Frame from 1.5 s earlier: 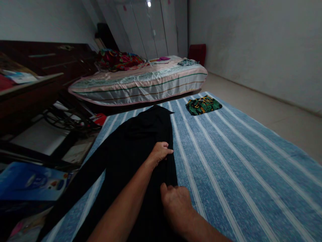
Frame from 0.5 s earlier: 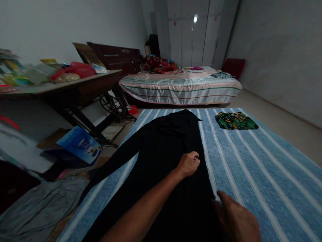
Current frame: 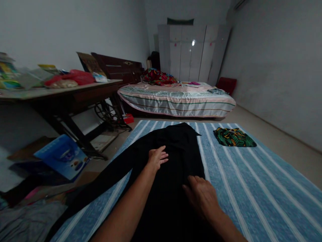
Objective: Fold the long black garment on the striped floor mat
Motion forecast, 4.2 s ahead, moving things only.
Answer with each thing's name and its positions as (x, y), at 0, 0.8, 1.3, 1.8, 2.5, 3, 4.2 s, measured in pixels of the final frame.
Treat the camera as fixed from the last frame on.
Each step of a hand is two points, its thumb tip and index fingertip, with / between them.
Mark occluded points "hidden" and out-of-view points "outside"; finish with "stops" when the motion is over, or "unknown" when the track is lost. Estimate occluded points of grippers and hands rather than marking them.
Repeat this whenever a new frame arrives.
long black garment: (165, 183) (164, 168) (164, 167) (165, 160) (164, 156) (169, 157) (171, 156)
left hand: (165, 146)/(163, 149) (165, 130)/(162, 134) (160, 134)/(156, 138) (177, 134)/(178, 131) (175, 133)/(175, 133) (189, 127)/(187, 128) (190, 130)/(191, 126)
right hand: (187, 185)/(188, 184) (185, 153)/(184, 152) (181, 157)/(180, 156) (175, 157)/(178, 156) stops

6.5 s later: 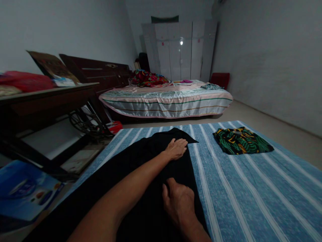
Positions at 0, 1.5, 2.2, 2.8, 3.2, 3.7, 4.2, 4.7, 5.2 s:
long black garment: (148, 192) outside outside outside outside outside outside outside outside
left hand: (186, 149)/(188, 144) (178, 186)/(177, 183) (177, 193)/(175, 200) (180, 196)/(178, 201) (179, 198)/(178, 200) (178, 198)/(177, 202) (177, 199)/(176, 201) (174, 203)/(174, 191) (174, 208)/(175, 188)
right hand: (167, 187)/(167, 189) outside (195, 241)/(190, 219) outside outside outside outside outside (168, 197)/(174, 197)

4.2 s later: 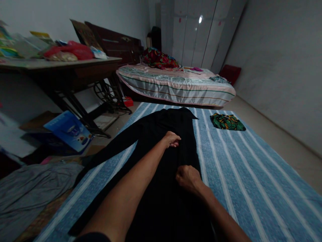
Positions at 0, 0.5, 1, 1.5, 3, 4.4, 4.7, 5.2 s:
long black garment: (161, 172) (161, 171) (161, 161) (162, 162) (161, 166) stops
left hand: (181, 139)/(180, 139) (179, 140)/(179, 136) (179, 142)/(180, 136) (179, 142)/(180, 138) (184, 147)/(185, 142) (191, 185)/(192, 172) (192, 192)/(193, 178) (192, 192)/(193, 178)
right hand: (179, 175)/(179, 179) (176, 174)/(179, 179) (177, 135)/(179, 137) unknown

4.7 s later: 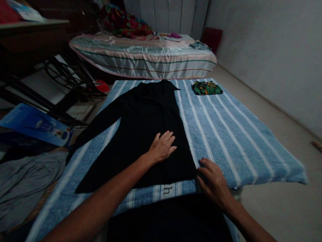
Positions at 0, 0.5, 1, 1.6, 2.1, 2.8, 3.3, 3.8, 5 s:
right hand: (200, 176)/(197, 172) (202, 175)/(196, 172) (202, 180)/(197, 177) (196, 182)/(194, 172) (196, 179)/(192, 175) (170, 120)/(166, 116) (167, 110)/(165, 107) (163, 96)/(163, 95) (158, 101)/(162, 98)

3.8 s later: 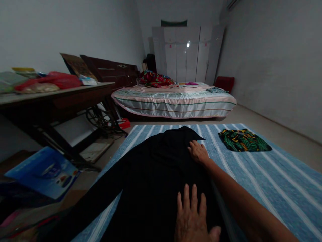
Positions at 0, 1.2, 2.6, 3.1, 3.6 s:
long black garment: (158, 185) (158, 185) (162, 188) (163, 191) (166, 194)
left hand: (223, 230)/(204, 194) (178, 159)/(177, 157) (118, 141)/(121, 142) (99, 177)/(94, 169) (101, 166)/(93, 164)
right hand: (189, 148)/(189, 144) (184, 155)/(187, 149) (183, 156)/(188, 150) stops

